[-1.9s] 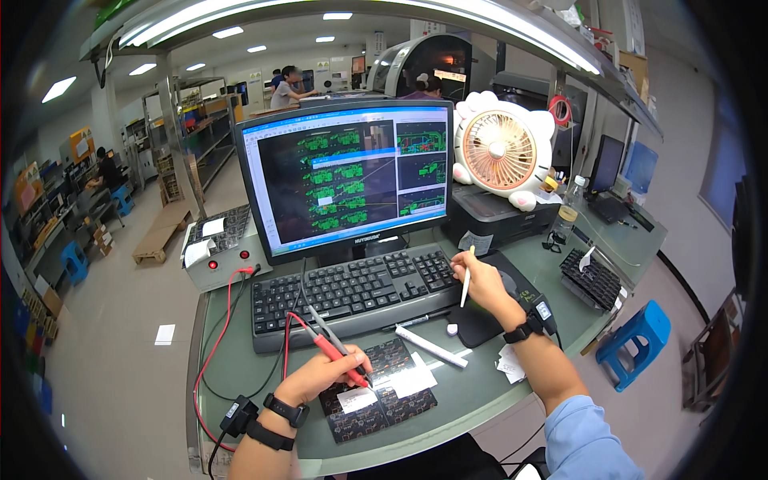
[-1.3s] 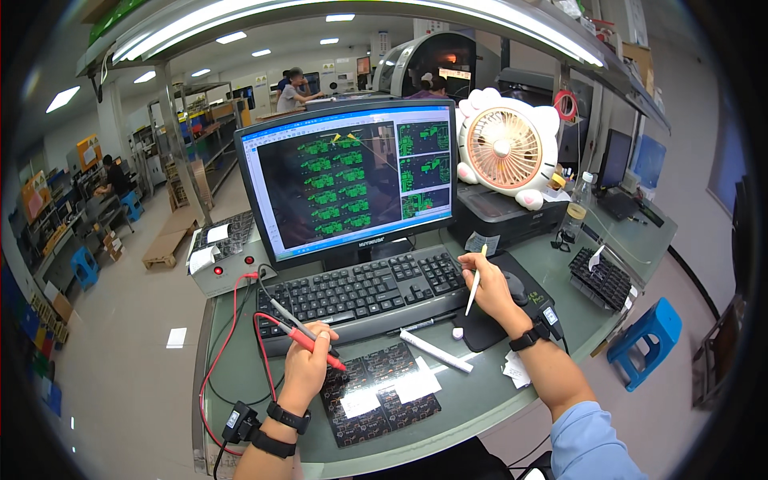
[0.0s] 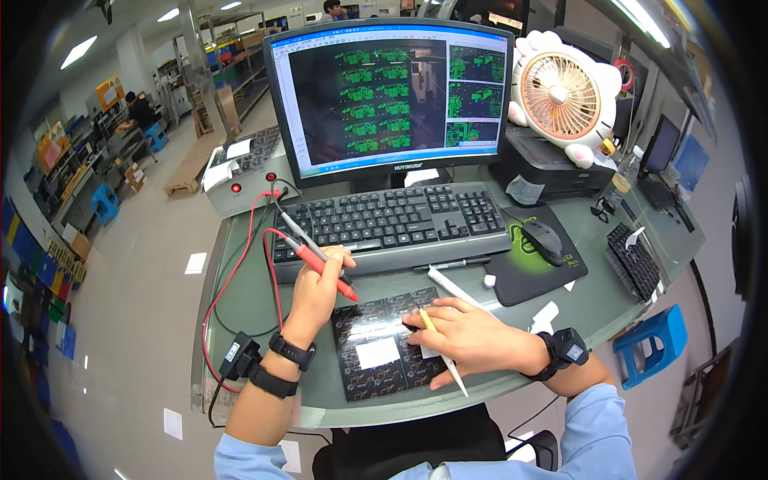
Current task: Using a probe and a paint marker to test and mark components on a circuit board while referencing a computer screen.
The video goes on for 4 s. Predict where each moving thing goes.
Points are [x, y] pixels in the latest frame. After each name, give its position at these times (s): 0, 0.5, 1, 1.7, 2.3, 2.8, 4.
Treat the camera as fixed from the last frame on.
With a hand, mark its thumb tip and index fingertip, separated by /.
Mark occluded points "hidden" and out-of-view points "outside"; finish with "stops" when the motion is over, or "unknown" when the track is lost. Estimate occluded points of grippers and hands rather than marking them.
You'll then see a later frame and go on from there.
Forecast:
red test probe: [325, 271] [277, 260] [336, 294] [353, 328] [351, 301] [356, 318] [360, 314]
gray test probe: [311, 244] [263, 245] [328, 272] [365, 292] [339, 284] [341, 301] [346, 295]
white craft knife with yellow collar: [443, 352] [468, 354] [507, 289] [545, 239] [555, 248] [559, 249] [546, 250]
black circuit board panel with white labels: [391, 344] [395, 338] [427, 249] [377, 371] [376, 355] [375, 369] [375, 369]
left hand: [333, 255]/[349, 266] [271, 237]/[299, 244] [336, 269]/[372, 275] [374, 317]/[372, 343] [374, 291]/[381, 300] [386, 320]/[381, 314] [384, 316]/[380, 310]
right hand: [433, 384]/[415, 338] [445, 365]/[438, 341] [479, 264]/[474, 251] [527, 229]/[529, 215] [536, 236]/[540, 220] [542, 238]/[546, 222] [533, 250]/[538, 231]

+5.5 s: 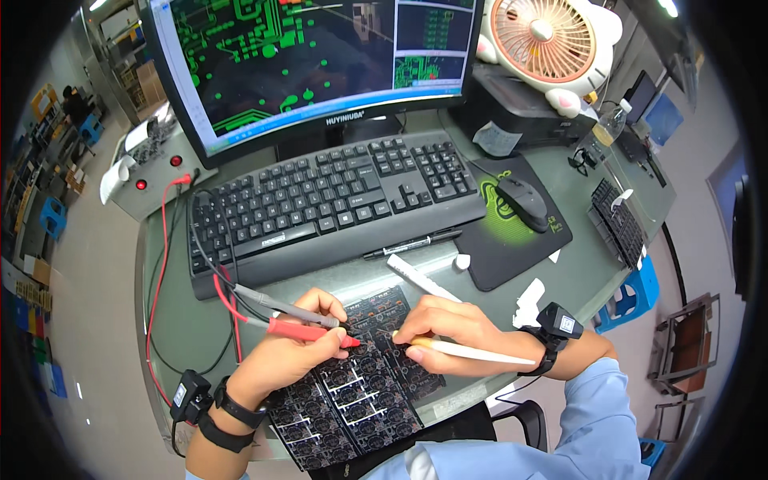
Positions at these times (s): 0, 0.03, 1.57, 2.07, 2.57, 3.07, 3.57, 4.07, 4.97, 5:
white craft knife with yellow collar: [466, 352] [465, 351] [445, 377] [444, 377] [445, 379] [444, 382] [442, 384] [452, 362] stops
right hand: [411, 352]/[398, 336] [411, 353]/[400, 338] [396, 372]/[403, 362] [393, 373]/[404, 359] [396, 372]/[404, 362] [394, 373]/[405, 361] [392, 374]/[405, 361] [395, 371]/[389, 353] [393, 363]/[403, 352] [393, 363]/[403, 352]

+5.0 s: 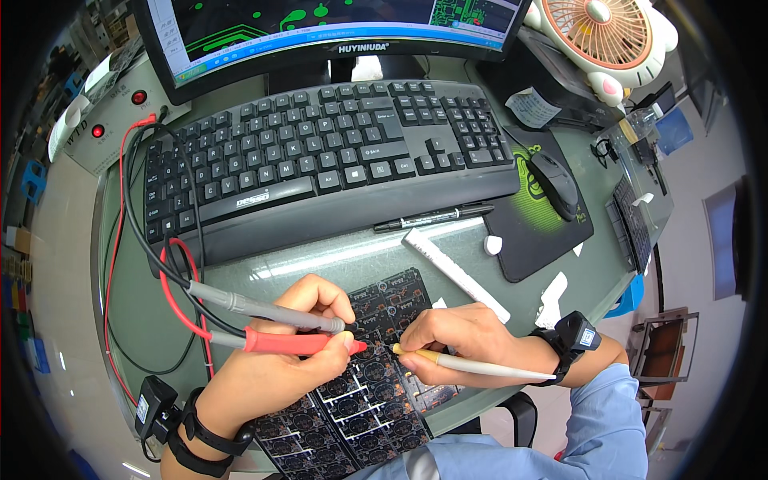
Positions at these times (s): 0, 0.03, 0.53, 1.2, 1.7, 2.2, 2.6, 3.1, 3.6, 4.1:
white craft knife with yellow collar: [473, 366] [473, 366] [474, 367] [476, 367] [472, 373] [470, 373] [469, 377] [466, 384] [472, 374] [479, 368]

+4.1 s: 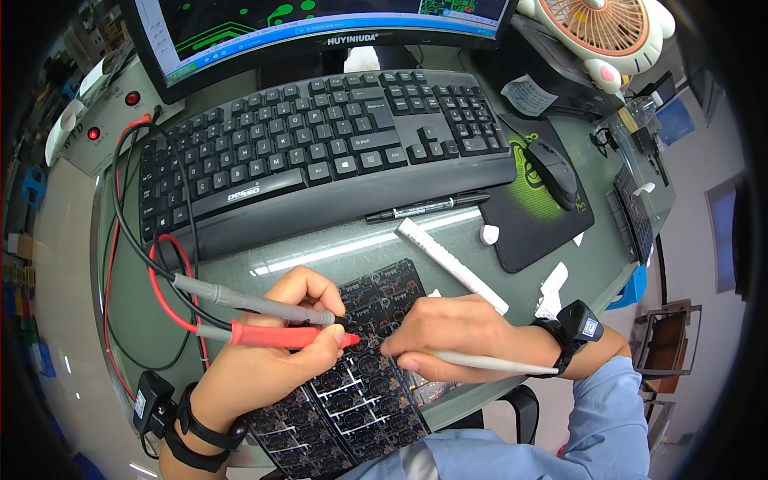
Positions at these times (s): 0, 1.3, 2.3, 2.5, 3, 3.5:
gray test probe: [260, 306] [259, 306] [258, 307] [260, 302] [414, 265] [459, 279]
white craft knife with yellow collar: [475, 361] hidden [457, 366] [462, 333] [435, 308] [465, 310]
left hand: [342, 333]/[336, 312] [343, 332]/[337, 312] [341, 334]/[335, 311] [341, 336]/[333, 311] [343, 328]/[333, 297] [340, 333]/[323, 301]

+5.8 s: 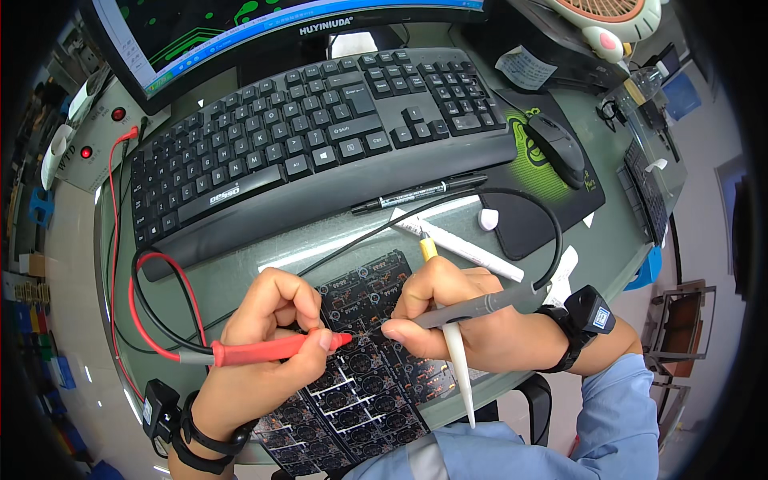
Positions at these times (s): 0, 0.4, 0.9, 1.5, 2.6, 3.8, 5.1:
red test probe: [282, 348] [281, 346] [282, 347] [282, 346] [287, 362] [285, 359] [302, 384]
left hand: [330, 335]/[308, 311] [330, 337]/[306, 309] [329, 336]/[306, 308] [327, 337]/[304, 309] [329, 346]/[302, 327] [333, 341]/[300, 321] [339, 364]/[317, 352]

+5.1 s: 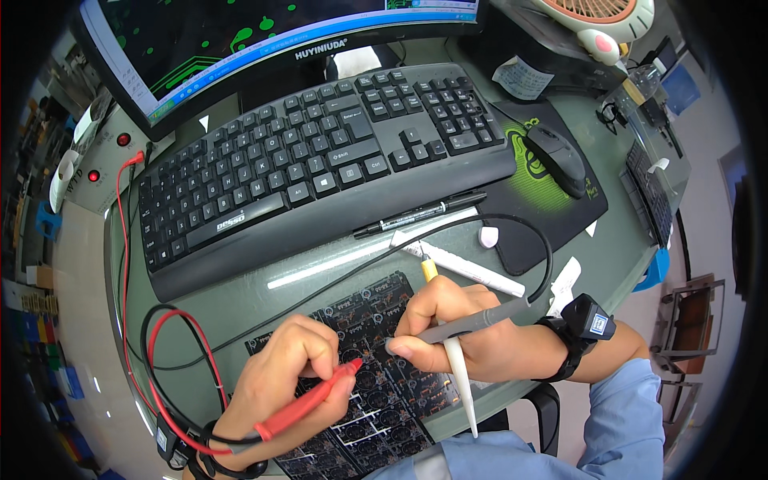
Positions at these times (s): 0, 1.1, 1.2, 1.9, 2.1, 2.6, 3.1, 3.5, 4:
red test probe: [310, 400] [321, 416] [321, 416] [231, 335] [221, 312] [196, 283] [142, 264] [173, 317] [244, 320]
gray test probe: [469, 324] [465, 326] [465, 326] [177, 298] [170, 282] [149, 264] [106, 259] [153, 295] [230, 269]
white craft knife with yellow collar: [454, 349] [452, 346] [452, 347] [487, 187] [469, 188] [515, 194] [407, 444] [591, 325] [613, 340]
black circuit board panel with white labels: [343, 410] [343, 410] [343, 410] [343, 410] [343, 410] [343, 410] [329, 409] [432, 205] [352, 332]
left hand: [345, 380]/[323, 370] [347, 393]/[338, 393] [346, 393]/[336, 394] [262, 318]/[257, 309] [247, 292]/[244, 289] [210, 257]/[210, 259] [135, 229]/[150, 231] [167, 268]/[225, 309] [272, 313]/[302, 343]
right hand: [391, 355]/[422, 328] [389, 355]/[421, 330] [389, 355]/[421, 329] [452, 161]/[460, 156] [441, 169]/[449, 165] [471, 148]/[474, 157] [383, 448]/[361, 429] [556, 270]/[521, 236] [629, 296]/[564, 213]

